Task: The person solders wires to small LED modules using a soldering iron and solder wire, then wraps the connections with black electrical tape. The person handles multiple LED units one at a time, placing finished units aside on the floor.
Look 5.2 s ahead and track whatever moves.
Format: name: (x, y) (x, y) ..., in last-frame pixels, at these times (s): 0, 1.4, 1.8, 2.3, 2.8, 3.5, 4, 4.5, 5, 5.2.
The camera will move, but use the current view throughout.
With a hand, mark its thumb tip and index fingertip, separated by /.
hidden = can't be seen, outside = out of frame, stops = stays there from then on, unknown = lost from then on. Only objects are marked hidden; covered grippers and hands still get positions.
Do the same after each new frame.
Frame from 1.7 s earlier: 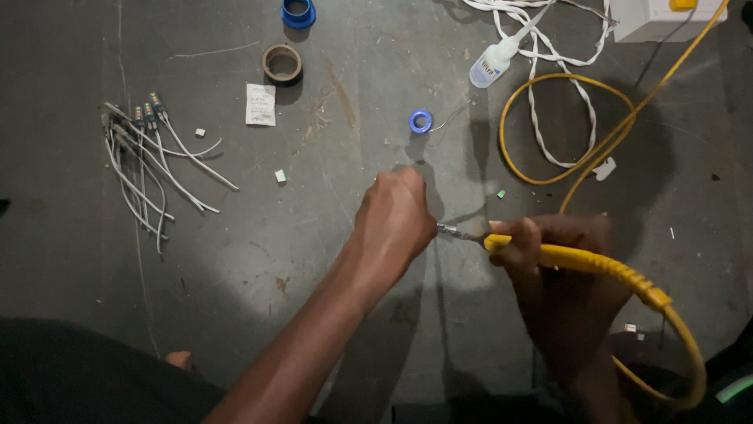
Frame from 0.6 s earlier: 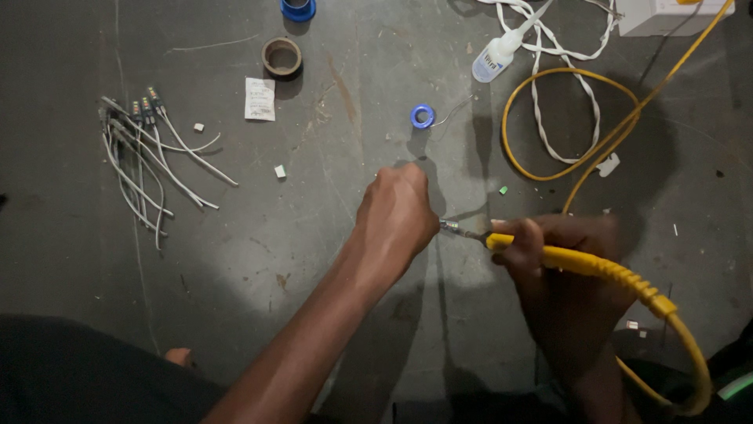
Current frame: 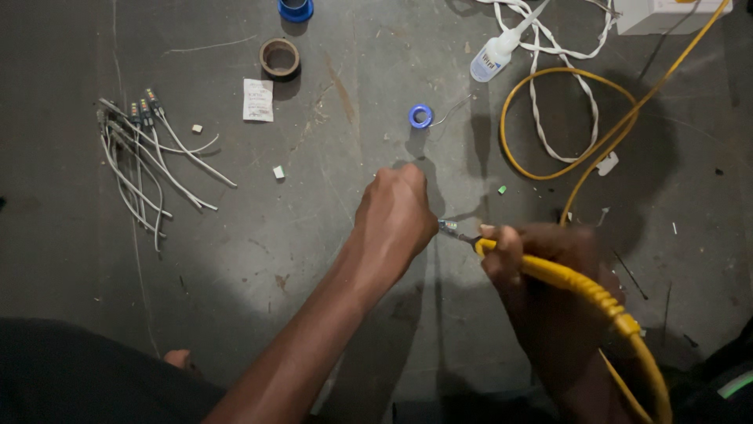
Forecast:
yellow soldering iron: (532, 265) (547, 264) (574, 248) (636, 196) (651, 202) (544, 195) (586, 189) outside outside outside
LED module with white wire: (447, 226) (447, 225) (448, 225) (445, 224) (446, 225) (447, 227) (467, 214) (601, 239) (614, 253) (612, 251)
left hand: (417, 212)/(414, 202) (415, 212)/(413, 204) (416, 214)/(412, 205) (415, 207)/(412, 204) (417, 207)/(412, 203) (418, 206)/(412, 203) (446, 207)/(435, 201) (576, 238)/(571, 246) (572, 256)/(567, 261) (577, 253)/(569, 259)
right hand: (497, 242)/(526, 233) (519, 242)/(553, 232) (564, 227)/(590, 225) (685, 172)/(672, 180) (683, 187)/(660, 180) (461, 247)/(470, 221) (485, 230)/(493, 213) (588, 250)/(621, 226) (607, 262)/(649, 239) (605, 267)/(644, 242)

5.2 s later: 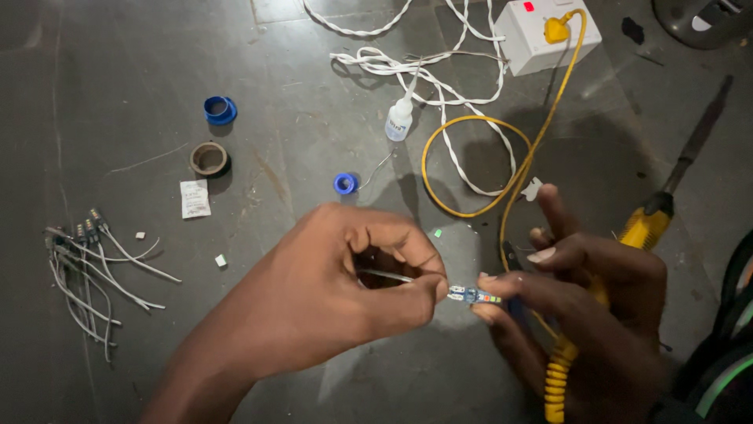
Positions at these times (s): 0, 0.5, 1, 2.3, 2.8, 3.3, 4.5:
yellow soldering iron: (640, 236) (642, 241) (635, 239) (641, 233) (646, 235) (647, 237) (614, 233)
left hand: (429, 305)/(427, 311) (427, 302)/(422, 311) (430, 303)/(428, 310) (452, 294)/(451, 263) (449, 294)/(467, 264) (445, 292)/(463, 269) (449, 287)/(446, 287)
right hand: (479, 307)/(493, 280) (484, 305)/(497, 281) (483, 309)/(492, 283) (493, 298)/(506, 272) (494, 300)/(510, 278) (489, 304)/(506, 287) (480, 298)/(493, 270)

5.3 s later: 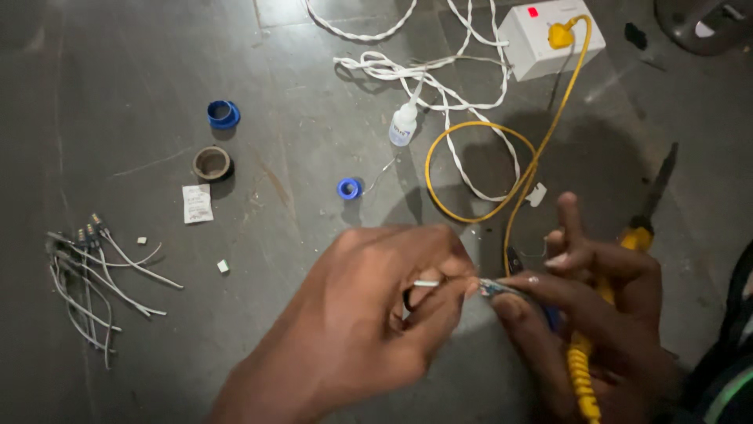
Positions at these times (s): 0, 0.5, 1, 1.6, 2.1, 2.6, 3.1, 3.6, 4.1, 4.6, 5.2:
yellow soldering iron: (632, 244) (579, 229) (566, 207) (650, 162) (647, 44) (693, 93) (659, 134) stops
LED module with white wire: (492, 287) (429, 261) (368, 288) (365, 285) (367, 283) (368, 280) (365, 287) (358, 315) stops
black electrical tape roll: (213, 165) (213, 165) (213, 165) (213, 165) (213, 165) (213, 165) (213, 165) (213, 165) (308, 213) (418, 269) (400, 328)
left hand: (466, 295)/(456, 288) (404, 273)/(398, 264) (338, 291)/(346, 285) (348, 275)/(347, 272) (374, 258)/(368, 254) (356, 270)/(352, 262) (349, 292)/(340, 290) (333, 277)/(320, 272) (201, 197)/(172, 169) outside/(476, 422) outside
right hand: (506, 300)/(518, 279) (498, 272)/(498, 255) (504, 245)/(507, 226) (605, 139)/(632, 91) (592, 20)/outside (644, 53)/(649, 18) (602, 145)/(581, 151) (623, 324)/(619, 317) (580, 329)/(572, 326) outside/(478, 367) outside

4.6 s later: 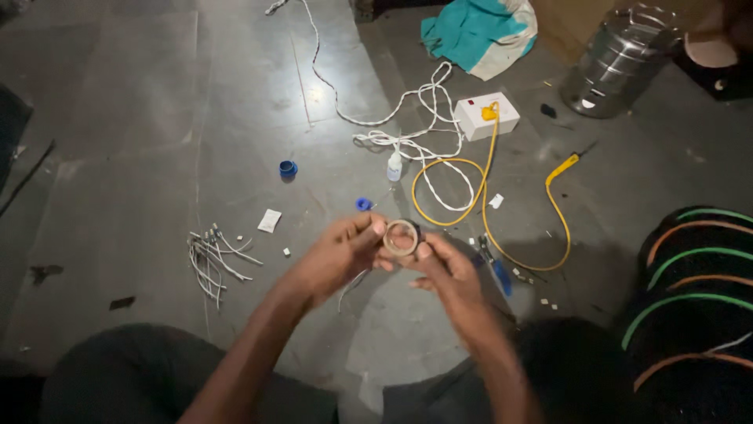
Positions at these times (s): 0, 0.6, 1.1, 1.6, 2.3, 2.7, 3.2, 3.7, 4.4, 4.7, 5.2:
LED module with white wire: (360, 276) (360, 276) (360, 276) (367, 269) (380, 259) (385, 259) (378, 252) (393, 250) (404, 262) stops
black electrical tape roll: (401, 238) (393, 274) (397, 277) (423, 269) (418, 250) (425, 248) (459, 247) (410, 275) (417, 279) (420, 281) (425, 283)
left hand: (381, 214)/(400, 228) (368, 268)/(373, 254) (381, 273)/(374, 261) (377, 252)/(374, 244) (374, 250)/(376, 257) (376, 247)/(378, 255) (367, 249)/(374, 252) (379, 249)/(386, 251) (389, 259)/(397, 257) (391, 261)/(399, 258) (397, 264)/(397, 261)
right hand: (425, 255)/(415, 241) (382, 285)/(386, 277) (397, 282)/(401, 270) (420, 265)/(428, 260) (400, 269)/(398, 259) (399, 264)/(400, 258) (430, 262)/(443, 231) (397, 278)/(394, 268) (404, 269)/(401, 270) (405, 268)/(401, 271) (411, 269)/(403, 275)

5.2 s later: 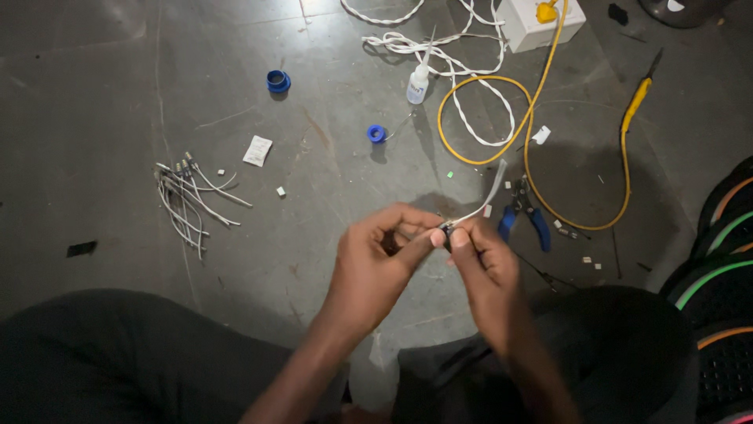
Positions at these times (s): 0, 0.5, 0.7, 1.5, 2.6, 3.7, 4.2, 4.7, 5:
LED module with white wire: (447, 226) (437, 223) (432, 223) (465, 262) (436, 233) (432, 212) (433, 213) (451, 235) (449, 252)
black electrical tape roll: (452, 239) (429, 206) (423, 205) (456, 230) (439, 244) (447, 230) (446, 224) (442, 211) (447, 223)
left hand: (443, 237)/(441, 230) (431, 231)/(429, 229) (429, 234)/(425, 230) (453, 265)/(456, 260) (430, 242)/(428, 241) (426, 217)/(429, 223) (424, 222)/(427, 230) (442, 242)/(434, 240) (451, 261)/(445, 255)
right hand: (455, 238)/(442, 243) (448, 232)/(446, 223) (464, 227)/(475, 220) (467, 222)/(465, 220) (458, 250)/(449, 250) (454, 247)/(457, 242) (456, 247)/(460, 229) (468, 232)/(477, 218) (457, 230)/(440, 230)

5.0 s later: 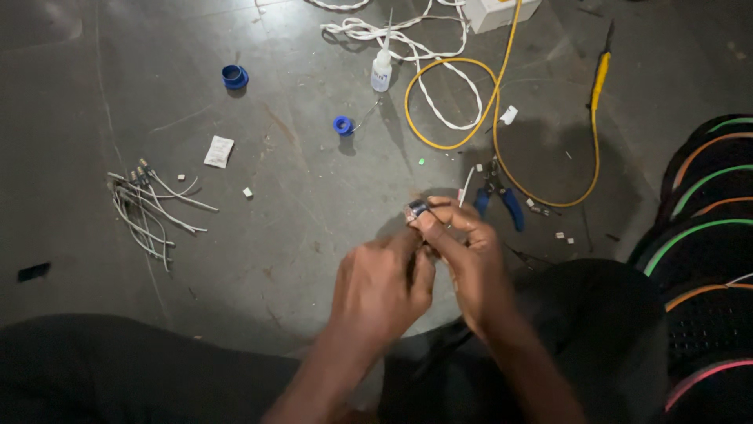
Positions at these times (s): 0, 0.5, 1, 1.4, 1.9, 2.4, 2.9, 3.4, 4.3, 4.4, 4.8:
LED module with white wire: (421, 240) (412, 239) (424, 230) (418, 230) (400, 209) (410, 214) (413, 221) (405, 215) (414, 222) stops
black electrical tape roll: (418, 212) (420, 215) (443, 204) (434, 207) (421, 221) (440, 232) (434, 234) (428, 235) (438, 234) (440, 232) (445, 234)
left hand: (424, 249)/(417, 244) (418, 243)/(411, 241) (425, 240)/(419, 225) (425, 236)/(416, 225) (400, 220)/(392, 225) (411, 224)/(417, 214) (407, 237)/(419, 219) (403, 214)/(416, 222) (412, 222)/(420, 223) (415, 225)/(421, 223) (411, 229)/(418, 223)
right hand: (428, 218)/(412, 219) (444, 217)/(428, 201) (467, 214)/(460, 215) (454, 213)/(428, 205) (441, 237)/(433, 241) (435, 244)/(437, 249) (431, 255)/(434, 252) (417, 264)/(437, 249) (420, 242)/(422, 215) (419, 243)/(423, 214) (422, 244)/(426, 223)

